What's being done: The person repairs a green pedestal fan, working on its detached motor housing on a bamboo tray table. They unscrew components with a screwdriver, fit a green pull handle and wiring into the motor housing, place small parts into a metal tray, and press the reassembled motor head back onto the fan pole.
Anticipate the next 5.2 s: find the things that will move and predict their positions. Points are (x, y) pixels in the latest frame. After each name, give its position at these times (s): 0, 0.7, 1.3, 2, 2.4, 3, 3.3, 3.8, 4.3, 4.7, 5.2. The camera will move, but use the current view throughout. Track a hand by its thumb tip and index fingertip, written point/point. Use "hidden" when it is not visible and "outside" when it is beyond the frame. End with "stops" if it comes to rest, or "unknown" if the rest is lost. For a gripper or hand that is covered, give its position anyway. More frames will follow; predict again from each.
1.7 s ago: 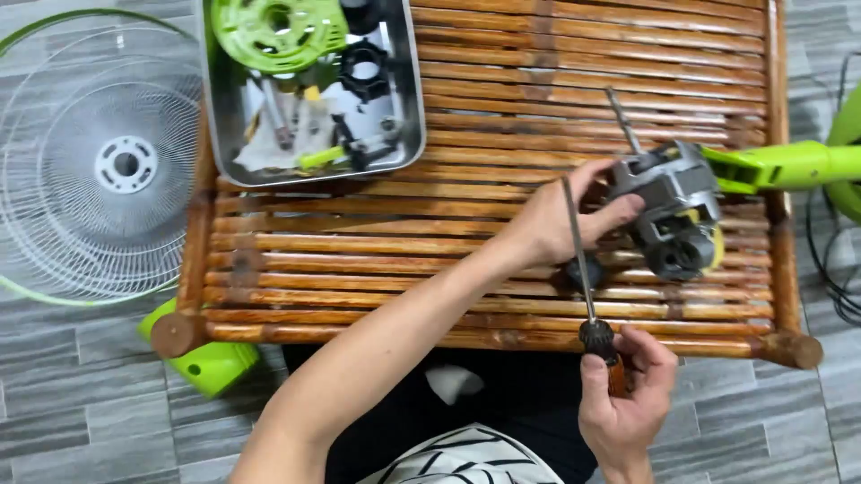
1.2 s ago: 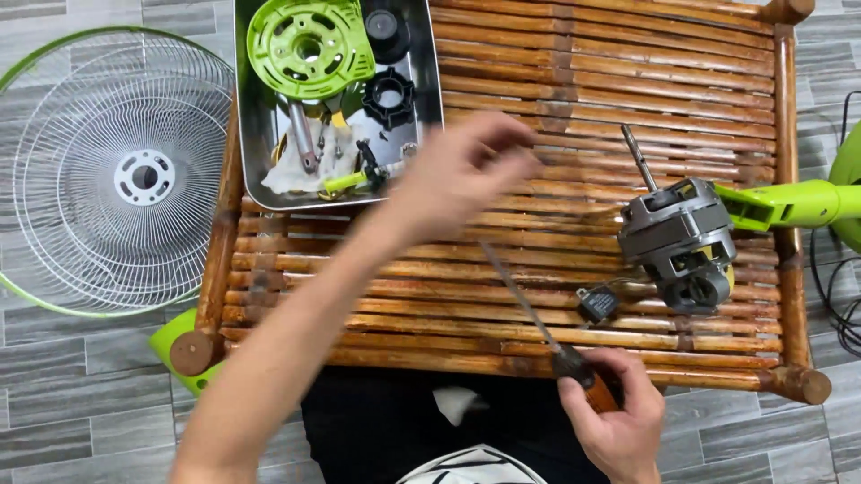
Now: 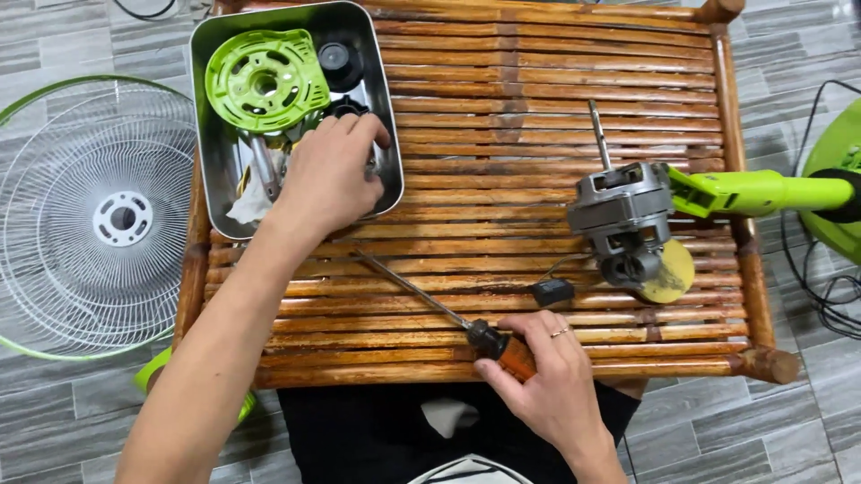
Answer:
green pedestal fan with bare motor: (753, 192) (753, 192) (753, 192) (753, 192) (753, 192) (760, 174) (751, 184) (758, 176) (722, 172) (719, 175) (723, 180)
small white plastic gear: hidden (368, 165) (369, 137) (371, 78) (466, 190) (585, 252) (568, 244) (612, 249) (655, 209) (679, 203) (692, 205)
black wired capacitor: (553, 290) (553, 290) (553, 290) (553, 290) (553, 290) (553, 290) (553, 290) (640, 293) (611, 289) (618, 294) (623, 300)
left hand: (367, 176)/(378, 143) (349, 158)/(347, 129) (359, 159)/(359, 148) (357, 95)/(362, 54) (451, 214)/(463, 170) (581, 271)/(584, 244) (565, 262)/(570, 232) (604, 267)/(618, 241) (644, 219)/(659, 199) (671, 212)/(681, 193) (684, 213)/(692, 194)
right hand: (485, 363)/(503, 326) (488, 361)/(503, 327) (484, 360)/(500, 328) (493, 363)/(507, 333) (550, 344)/(576, 314) (664, 176)/(671, 134) (661, 174)/(641, 140) (657, 225)/(638, 162) (633, 217)/(656, 210) (637, 215)/(661, 212) (640, 213)/(655, 212)

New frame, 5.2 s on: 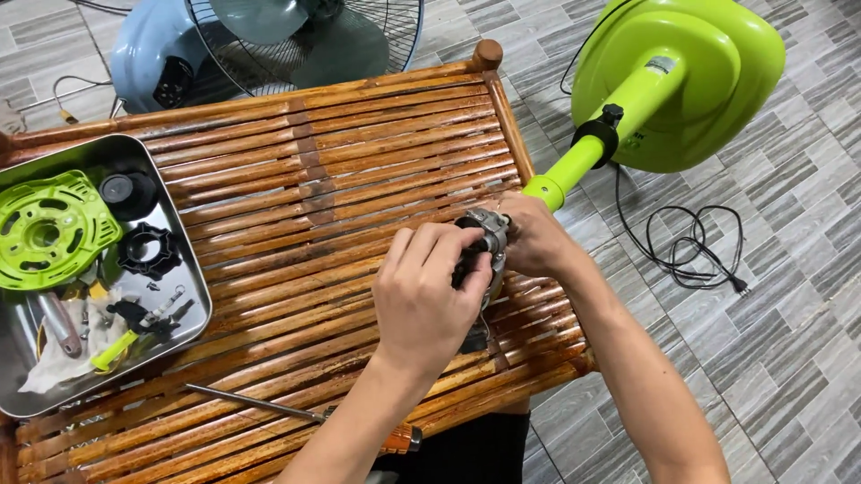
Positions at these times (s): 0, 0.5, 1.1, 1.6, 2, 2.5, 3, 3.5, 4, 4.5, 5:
left hand: (481, 253)/(478, 237) (499, 256)/(463, 228) (515, 288)/(509, 268) (544, 322)/(529, 288) (547, 332)/(527, 291) (543, 332)/(525, 288) (544, 339)/(524, 287) (548, 341)/(533, 292) (547, 340)/(530, 286) (556, 342)/(534, 287) (528, 311)/(505, 274)
right hand: (480, 245)/(489, 241) (479, 255)/(490, 248) (494, 264)/(472, 243) (494, 259)/(473, 252) stops

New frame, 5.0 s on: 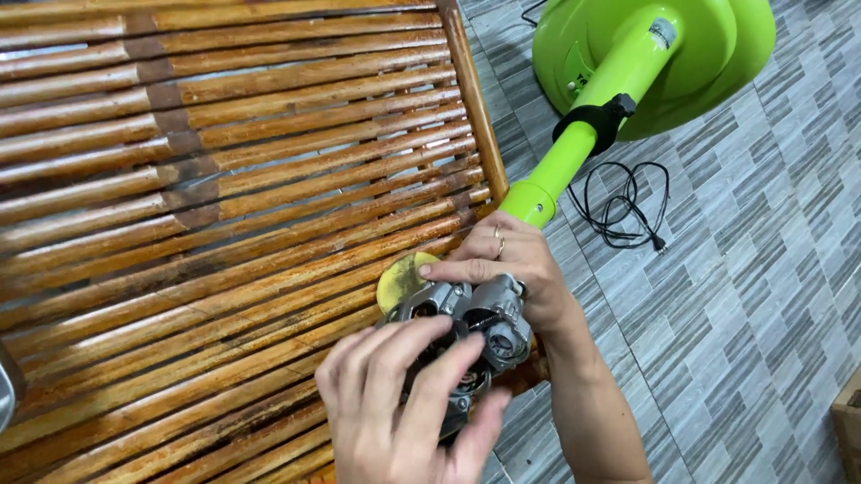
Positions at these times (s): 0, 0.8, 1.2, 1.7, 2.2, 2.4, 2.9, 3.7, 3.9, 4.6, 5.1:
green pedestal fan with bare motor: (530, 203) (527, 203) (526, 204) (527, 204) (515, 206) (540, 210) (439, 388) (530, 316) (575, 293) (595, 242) (599, 240)
green pull knob with black gearbox cover: outside outside outside outside outside outside outside outside outside (439, 439) (385, 366)
black wired capacitor: hidden hidden hidden hidden hidden hidden hidden outside (472, 475) (482, 427) (476, 427)
left hand: (508, 392)/(482, 342) (497, 347)/(488, 332) (493, 343)/(482, 330) (488, 342)/(494, 333) (459, 358)/(452, 300) (521, 394)/(478, 297) outside outside outside outside (399, 441)/(414, 363)
right hand: (456, 291)/(428, 275) (452, 288)/(421, 269) (451, 291)/(420, 270) (447, 290)/(420, 272) (446, 292)/(415, 272) (320, 329)/(285, 312) (58, 420)/outside (185, 372)/(126, 354) (280, 345)/(234, 319) (484, 306)/(469, 281) (487, 302)/(472, 278)

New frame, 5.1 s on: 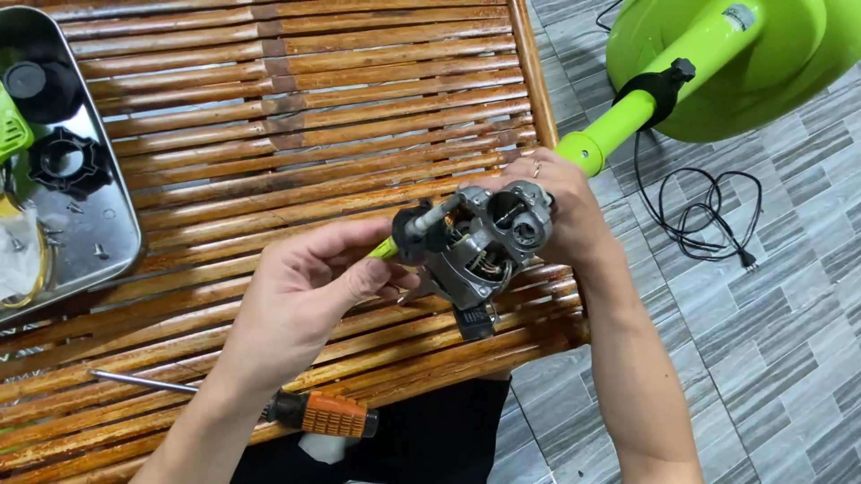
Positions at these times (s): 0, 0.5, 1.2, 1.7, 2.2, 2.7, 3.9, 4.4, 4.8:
green pull knob with black gearbox cover: (393, 246) (457, 243) (487, 241) (492, 241) (503, 229) (491, 240) (471, 245) (457, 243) (449, 244)
left hand: (387, 268)/(406, 224) (423, 270)/(443, 232) (457, 286)/(472, 222) (459, 282)/(476, 219) (479, 270)/(491, 203) (499, 262)/(503, 249) (478, 267)/(491, 261) (480, 258)/(486, 241) (472, 256)/(471, 232)

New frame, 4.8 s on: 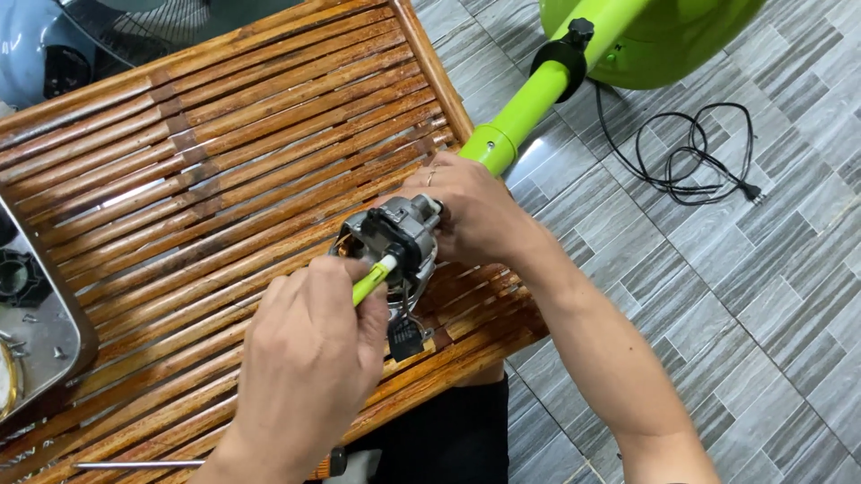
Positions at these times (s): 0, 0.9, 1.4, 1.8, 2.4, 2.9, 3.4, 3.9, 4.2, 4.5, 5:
left hand: (375, 290)/(361, 269) (386, 278)/(373, 270) (406, 296)/(331, 256) (370, 295)/(366, 281) (413, 281)/(374, 205) (411, 282)/(364, 214) (411, 301)/(362, 266) (392, 293)/(368, 272) (391, 294)/(371, 274) (397, 280)/(367, 280) (386, 284)/(381, 273)
right hand: (423, 232)/(382, 210) (422, 234)/(408, 224) (422, 237)/(396, 218) (422, 232)/(397, 221) (422, 239)/(393, 220) (421, 241)/(395, 221) (421, 234)/(388, 217) stops

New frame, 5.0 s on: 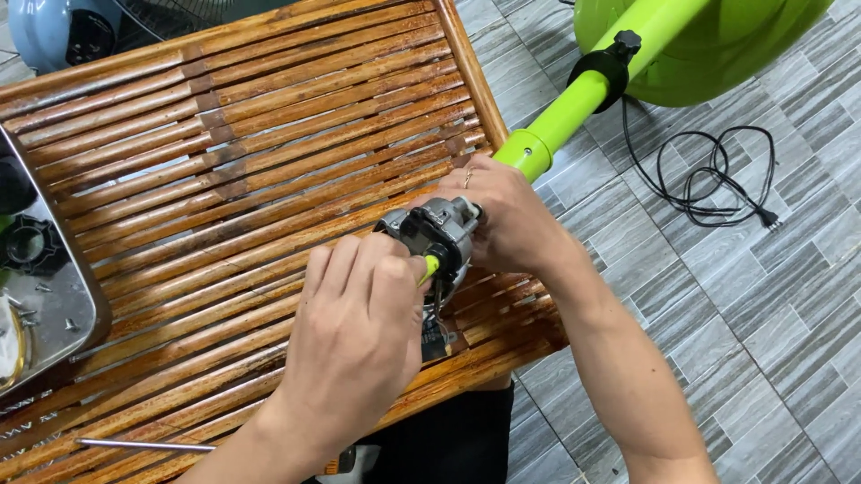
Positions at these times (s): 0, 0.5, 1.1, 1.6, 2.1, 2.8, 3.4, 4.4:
green pedestal fan with bare motor: (523, 155) (527, 152) (526, 156) (525, 159) (513, 156) (455, 189) (484, 184) (498, 188)
green pull knob with black gearbox cover: (429, 266) (422, 274) (417, 281) (422, 281) (417, 273) (458, 288) (498, 320) (505, 315)
black wired capacitor: (433, 342) (431, 343) hidden hidden (441, 345) hidden hidden (473, 373)
left hand: (421, 279)/(420, 267) (415, 298)/(402, 278) (467, 298)/(386, 229) (473, 284)/(410, 222) (456, 278)/(396, 219) (475, 292)/(444, 236) (516, 295)/(483, 242) (508, 378)/(489, 243)
right hand: (448, 231)/(416, 211) (452, 233)/(416, 212) (448, 240)/(415, 215) (446, 241)/(425, 218) (450, 232)/(423, 209) (452, 319)/(448, 302) (455, 353)/(516, 304) (520, 364)/(493, 362)

